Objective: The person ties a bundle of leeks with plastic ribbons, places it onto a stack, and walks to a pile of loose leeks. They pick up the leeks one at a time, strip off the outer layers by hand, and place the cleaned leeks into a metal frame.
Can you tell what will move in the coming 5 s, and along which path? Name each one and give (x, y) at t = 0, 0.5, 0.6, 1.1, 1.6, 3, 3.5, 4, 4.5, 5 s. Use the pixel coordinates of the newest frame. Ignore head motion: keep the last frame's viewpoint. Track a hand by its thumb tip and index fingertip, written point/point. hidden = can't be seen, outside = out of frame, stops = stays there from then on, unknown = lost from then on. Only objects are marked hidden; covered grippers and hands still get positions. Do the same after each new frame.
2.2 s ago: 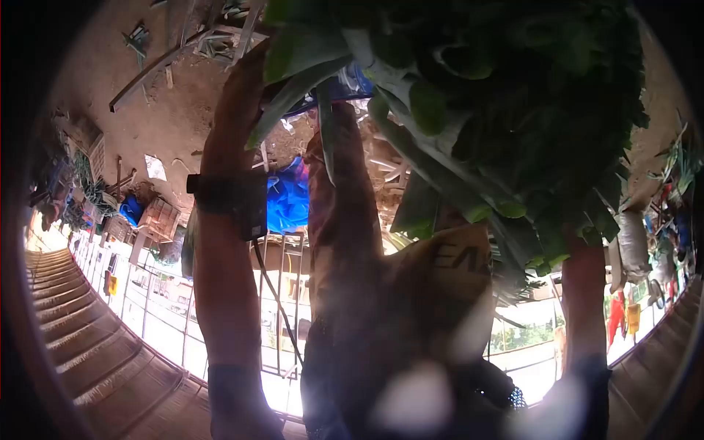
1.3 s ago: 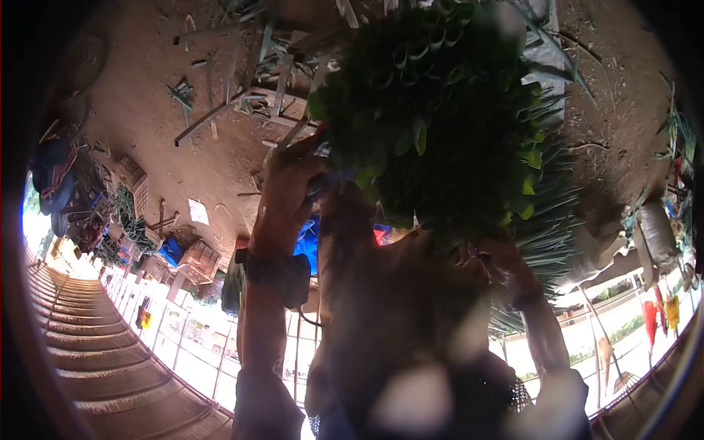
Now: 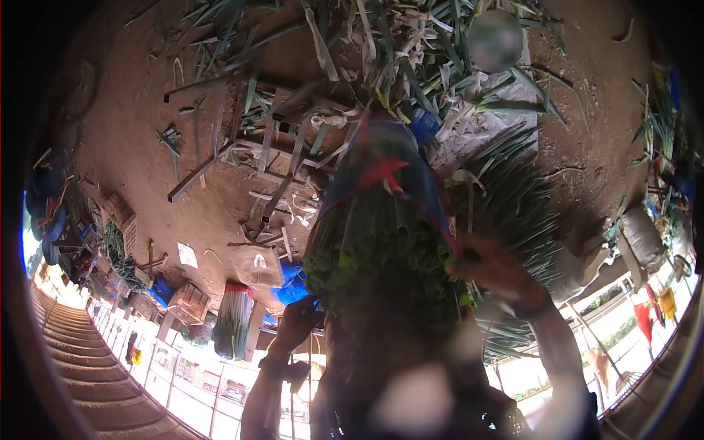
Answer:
leek bundle in blue mesh bag with drawstring ribbons: (382, 209) (397, 216) (400, 209) (413, 197) (401, 210) (398, 231) (401, 237) (399, 186) (415, 176) (414, 178)
left hand: (320, 315)/(320, 295) (344, 255)/(348, 234) (348, 271)/(353, 255) (367, 253)/(367, 240) (340, 171)/(338, 161) (322, 289)/(321, 281) (347, 309)/(341, 314) (327, 265)/(329, 261) (325, 199)/(329, 196) (333, 205)/(332, 204)
right hand: (452, 270)/(451, 255) (470, 311)/(468, 295) (483, 298)/(478, 284) (454, 238)/(454, 223) (467, 149)/(463, 143) (469, 293)/(467, 283) (471, 300)/(470, 294) (479, 256)/(478, 242) (497, 224)/(489, 216) (481, 225)/(470, 215)

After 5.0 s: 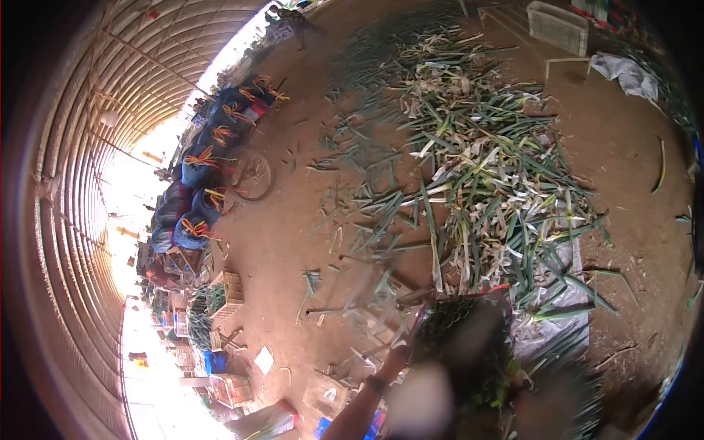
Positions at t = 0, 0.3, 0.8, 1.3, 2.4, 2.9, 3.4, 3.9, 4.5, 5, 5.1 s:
leek bundle in blue mesh bag with drawstring ribbons: (462, 346) (464, 344) (472, 340) (464, 329) (453, 361) (448, 356) (462, 347) (462, 339) (467, 340) (484, 349) (490, 354)
left hand: (413, 351)/(413, 351) (414, 349)/(414, 347) (421, 336)/(424, 332) (418, 336)/(419, 336) (416, 344)/(418, 345) (456, 320)/(448, 326) (463, 307)/(466, 307) (456, 295)/(460, 298) (459, 276)/(465, 278) (416, 272)/(424, 271) (433, 276)/(437, 274)
right hand: (486, 363)/(482, 359) (478, 359)/(475, 355) (473, 396)/(470, 391) (496, 370)/(490, 361) (477, 371)/(476, 368) (467, 373)/(473, 372) (474, 310)/(475, 311) (479, 292)/(476, 294) (500, 302)/(493, 302) (494, 406)/(491, 403) (462, 418)/(459, 414)

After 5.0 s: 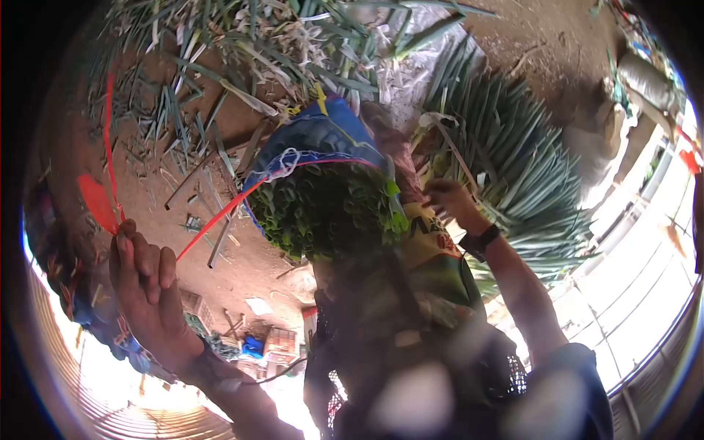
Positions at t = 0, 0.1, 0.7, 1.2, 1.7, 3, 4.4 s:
leek bundle in blue mesh bag with drawstring ribbons: (324, 176) (339, 178) (343, 195) (336, 210) (364, 301) (310, 146) (313, 154)
left hand: (118, 238)/(130, 214) (120, 229)/(132, 204) (190, 259)/(208, 245) (167, 328)/(169, 318) unknown
right hand: (429, 194)/(423, 189) (410, 223)/(403, 218) (384, 213)/(384, 201) (364, 241)/(357, 227) outside (370, 24)/(350, 33) (355, 64)/(348, 79)

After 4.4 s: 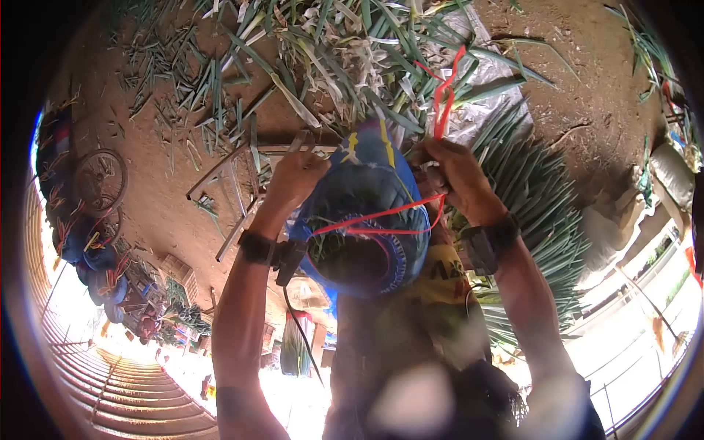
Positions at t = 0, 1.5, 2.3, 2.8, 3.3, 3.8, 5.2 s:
leek bundle in blue mesh bag with drawstring ribbons: (363, 214) (379, 223) (382, 233) (381, 239) (378, 291) (398, 393) (367, 241)
left hand: (323, 159)/(318, 158) (354, 158)/(356, 167) (378, 192)/(378, 199) (374, 206)/(376, 207) (306, 368)/(301, 370) outside (353, 249)/(356, 267)
right hand: (430, 140)/(418, 151) (471, 219)/(453, 218) (394, 281)/(396, 267) (393, 287)/(393, 276) (403, 296)/(390, 286) outside (349, 271)/(333, 247)

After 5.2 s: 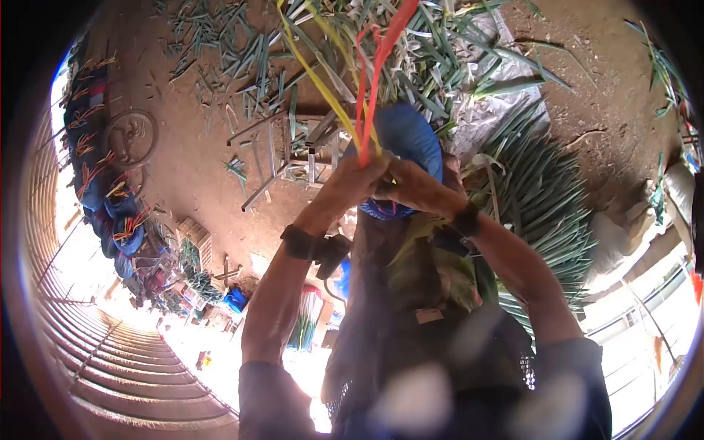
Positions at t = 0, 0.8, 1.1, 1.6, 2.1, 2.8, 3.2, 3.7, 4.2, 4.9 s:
leek bundle in blue mesh bag with drawstring ribbons: (396, 157) (385, 159) (382, 161) (386, 156) (389, 159) (381, 142) (387, 144) (384, 145) (388, 150) (453, 135)
left hand: (385, 153)/(386, 172) (399, 182)/(395, 181) (394, 227)/(393, 221) (375, 167)/(379, 150) (322, 176)/(316, 178) (405, 158)/(414, 148) (381, 198)/(382, 197) (397, 161)/(410, 159) (345, 131)/(348, 133) (454, 180)/(454, 172)
right hand: (376, 188)/(366, 168) (392, 175)/(389, 181) (392, 155)/(388, 189) (404, 181)/(395, 171) (443, 164)/(436, 158) (388, 192)/(382, 165) (403, 180)/(404, 179) (408, 166)/(407, 138) (427, 195)/(406, 177) (497, 171)/(516, 161)

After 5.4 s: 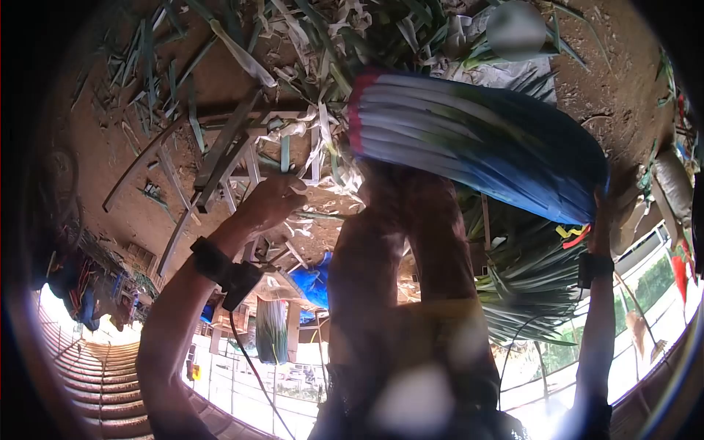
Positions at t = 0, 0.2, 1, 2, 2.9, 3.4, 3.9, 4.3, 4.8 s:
leek bundle in blue mesh bag with drawstring ribbons: (479, 141) (465, 135) (434, 173) hidden hidden hidden hidden hidden (52, 310)
left hand: (307, 195)/(304, 185) (347, 112)/(342, 120) (291, 165)/(306, 171) (138, 388)/(151, 384) (82, 341)/(86, 338) (73, 318)/(74, 314) (56, 318)/(60, 315) (58, 317)/(60, 314) (58, 317)/(65, 314)
right hand: (600, 192)/(597, 182) (595, 203)/(591, 196) (585, 249)/(600, 230) unknown

